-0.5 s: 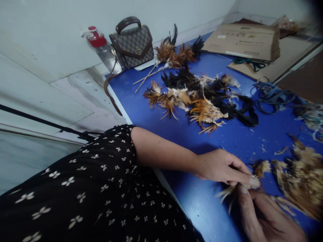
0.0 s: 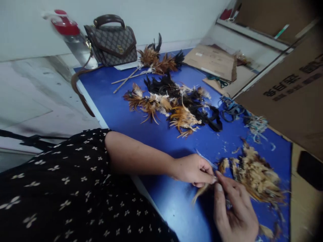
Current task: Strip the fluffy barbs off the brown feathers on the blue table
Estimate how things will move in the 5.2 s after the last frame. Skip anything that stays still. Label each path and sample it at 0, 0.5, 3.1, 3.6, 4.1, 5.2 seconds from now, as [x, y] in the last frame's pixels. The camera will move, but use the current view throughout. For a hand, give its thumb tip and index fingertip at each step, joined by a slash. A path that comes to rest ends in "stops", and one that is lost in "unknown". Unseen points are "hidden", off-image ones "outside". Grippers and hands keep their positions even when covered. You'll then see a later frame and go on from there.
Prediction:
small bunch of brown feathers: [206, 187] [201, 186] [211, 172] [210, 173] [211, 168] [207, 165]
left hand: [225, 187]/[210, 183] [215, 184]/[210, 184] [221, 170]/[217, 166] [221, 174]/[216, 168] [219, 165]/[215, 161] [221, 162]/[213, 158]

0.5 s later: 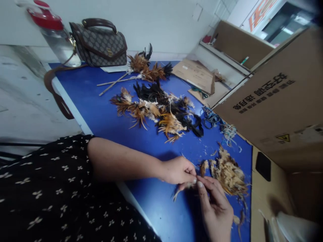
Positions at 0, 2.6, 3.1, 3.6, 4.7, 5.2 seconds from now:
small bunch of brown feathers: [186, 186] [194, 173] [194, 174] [194, 170] [191, 167] [192, 175]
left hand: [197, 183]/[193, 184] [202, 171]/[199, 167] [202, 174]/[198, 169] [201, 166]/[198, 163] [203, 164]/[196, 160] [207, 170]/[198, 168]

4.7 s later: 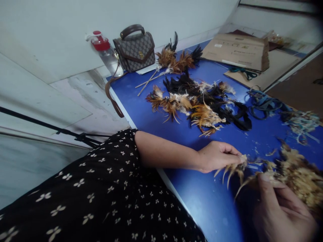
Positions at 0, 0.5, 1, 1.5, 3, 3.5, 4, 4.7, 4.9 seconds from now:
small bunch of brown feathers: [235, 167] [238, 178] [238, 174] [236, 174] [241, 176] [242, 180] [237, 173] [240, 172] [240, 175]
left hand: [255, 166]/[243, 160] [265, 175]/[248, 171] [260, 170]/[245, 169] [257, 174]/[246, 168] [270, 173]/[248, 171] [266, 186]/[253, 176] [257, 166]/[244, 166] [257, 166]/[239, 163] [256, 172]/[241, 168]
right hand: [259, 177]/[260, 179] [250, 176]/[258, 172] [257, 177]/[260, 174] [245, 176]/[247, 178] unknown

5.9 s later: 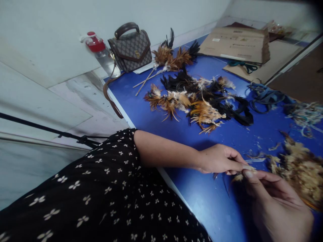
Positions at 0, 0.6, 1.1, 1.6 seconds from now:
left hand: [263, 174]/[246, 169] [260, 179]/[246, 174] [266, 187]/[248, 177] [263, 176]/[246, 173]
right hand: [244, 172]/[252, 171] [246, 175]/[255, 176] [254, 176]/[255, 175] [254, 179]/[258, 164]

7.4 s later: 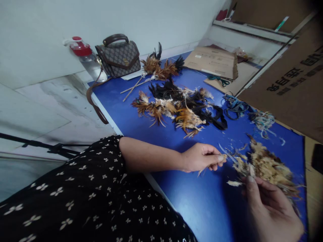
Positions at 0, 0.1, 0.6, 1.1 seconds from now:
left hand: [232, 161]/[223, 162] [231, 162]/[224, 164] [232, 163]/[226, 164] [231, 167]/[225, 165]
right hand: [248, 177]/[252, 177] [245, 176]/[251, 176] [228, 176]/[232, 175] [233, 176]/[236, 175]

